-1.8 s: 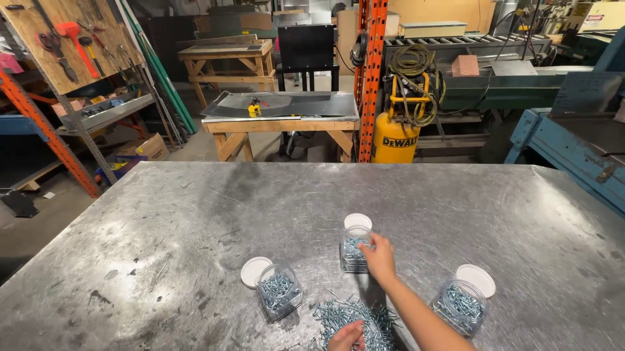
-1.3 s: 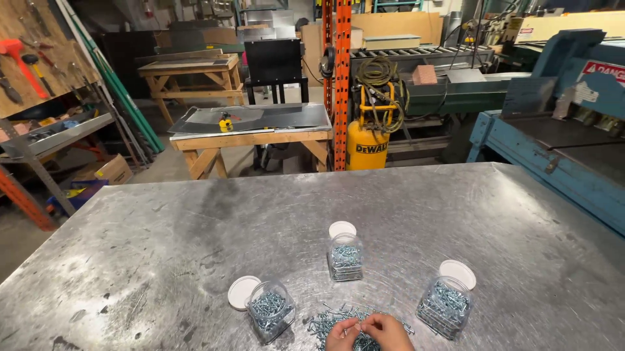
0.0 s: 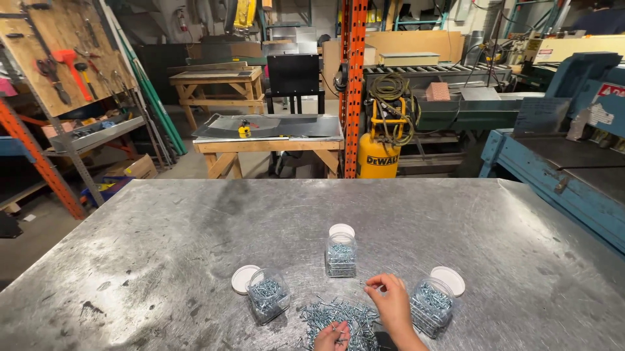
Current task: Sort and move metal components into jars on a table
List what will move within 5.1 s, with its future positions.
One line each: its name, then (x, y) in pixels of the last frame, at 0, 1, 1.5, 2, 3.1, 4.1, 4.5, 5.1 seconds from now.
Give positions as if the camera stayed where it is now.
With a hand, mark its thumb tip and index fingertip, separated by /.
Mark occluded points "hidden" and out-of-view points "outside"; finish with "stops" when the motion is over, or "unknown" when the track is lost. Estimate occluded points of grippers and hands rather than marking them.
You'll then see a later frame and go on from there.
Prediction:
small bunch of silver screws: (340, 334) (353, 340) (351, 336) (360, 336) (349, 332) (347, 343) (347, 340) (347, 337)
silver screw: (364, 285) (350, 251) hidden hidden hidden hidden hidden hidden
silver screw: hidden hidden (351, 318) (365, 312) (371, 268) (333, 285) hidden hidden
left hand: (341, 331)/(339, 322) (358, 325)/(353, 327) (357, 320)/(351, 317) (366, 317)/(365, 316) (348, 324)/(350, 315) (342, 317)/(356, 322) (336, 315)/(343, 316) (356, 328)/(362, 329)
right hand: (365, 288)/(366, 286) (351, 252)/(351, 251) (353, 317)/(350, 319) (364, 307)/(365, 311) (373, 273)/(371, 268) (333, 287)/(332, 283) (294, 289)/(294, 275) (362, 324)/(359, 324)

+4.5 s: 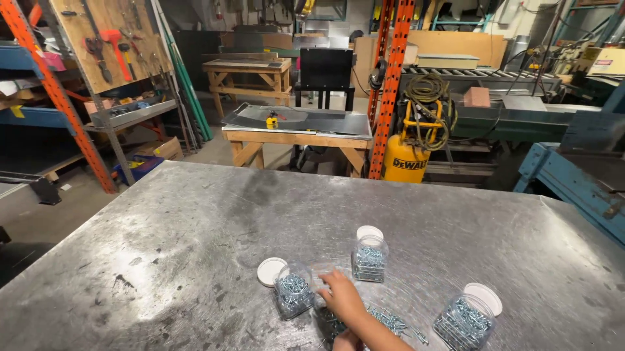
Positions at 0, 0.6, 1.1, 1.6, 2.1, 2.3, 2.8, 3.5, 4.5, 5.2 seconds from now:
small bunch of silver screws: (368, 349) (369, 346) (370, 343) (367, 343) (367, 340) (366, 334) (366, 314) (366, 282) (372, 296) (347, 312)
silver screw: hidden hidden (390, 319) (383, 312) (388, 301) (388, 300) (303, 272) hidden hidden hidden
silver screw: hidden hidden hidden hidden hidden hidden hidden (375, 283) (397, 255) (344, 273)
left hand: (357, 320)/(364, 322) (378, 338)/(384, 339) (382, 329)/(377, 319) (369, 340)/(368, 321) (368, 341)/(368, 322) (367, 334)/(366, 316) (353, 315)/(356, 306) (374, 279)/(371, 267) (377, 298)/(370, 275) (351, 311)/(347, 299)
right hand: (318, 289)/(319, 274) (388, 336)/(385, 335) (392, 323)/(391, 321) (384, 314)/(384, 310) (391, 305)/(391, 303) (389, 305)/(388, 301) (303, 275)/(306, 269) (378, 287)/(377, 285) (402, 257)/(399, 257) (346, 274)/(347, 274)

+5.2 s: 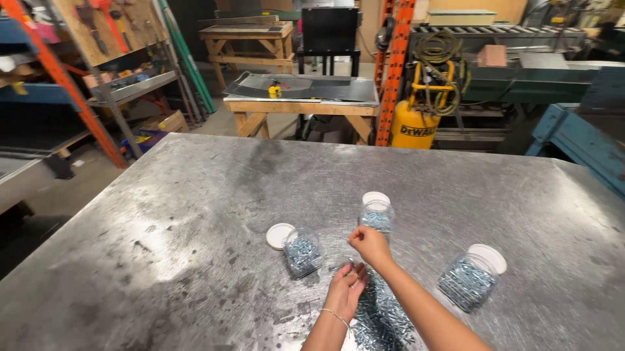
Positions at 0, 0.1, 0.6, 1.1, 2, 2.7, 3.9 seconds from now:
small bunch of silver screws: (352, 276) (344, 279) hidden hidden (380, 287) (379, 283) hidden
silver screw: (349, 240) (332, 240) hidden hidden hidden hidden hidden
silver screw: hidden hidden hidden (387, 272) (410, 202) (414, 201) hidden
left hand: (356, 275)/(352, 264) (345, 277)/(343, 267) (352, 272)/(351, 263) (382, 268)/(390, 268) (379, 274)/(388, 273) (380, 271)/(387, 269) (378, 261)/(379, 248)
right hand: (351, 241)/(352, 241) (332, 239)/(334, 240) (353, 268)/(350, 268) (387, 274)/(386, 271) (410, 210)/(410, 205) (413, 206)/(415, 202) (379, 267)/(377, 268)

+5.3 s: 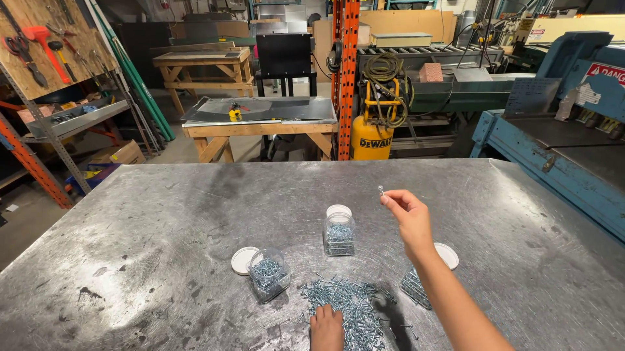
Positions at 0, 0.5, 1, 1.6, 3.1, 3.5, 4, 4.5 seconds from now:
silver screw: (381, 191) (357, 233) hidden hidden hidden hidden hidden hidden
silver screw: hidden hidden hidden (352, 285) (376, 215) (367, 229) hidden hidden
left hand: (338, 330)/(339, 317) (348, 335)/(345, 323) (347, 323)/(346, 316) (349, 283)/(352, 283) (331, 326)/(337, 315) (333, 329)/(341, 318) (339, 328)/(344, 317) (338, 323)/(341, 319)
right hand: (383, 199)/(382, 198) (358, 227)/(358, 228) (370, 255)/(365, 252) (350, 288)/(351, 291) (374, 224)/(374, 220) (367, 236)/(367, 236) (353, 244)/(351, 243) (361, 309)/(356, 306)

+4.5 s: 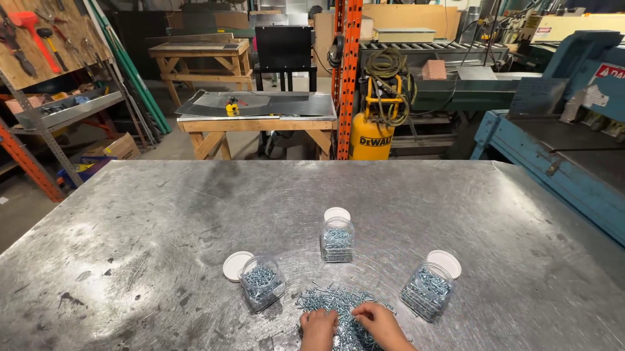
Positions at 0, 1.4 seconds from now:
left hand: (332, 329)/(335, 325) (340, 300)/(341, 295)
right hand: (357, 316)/(351, 313) (373, 261)/(370, 261)

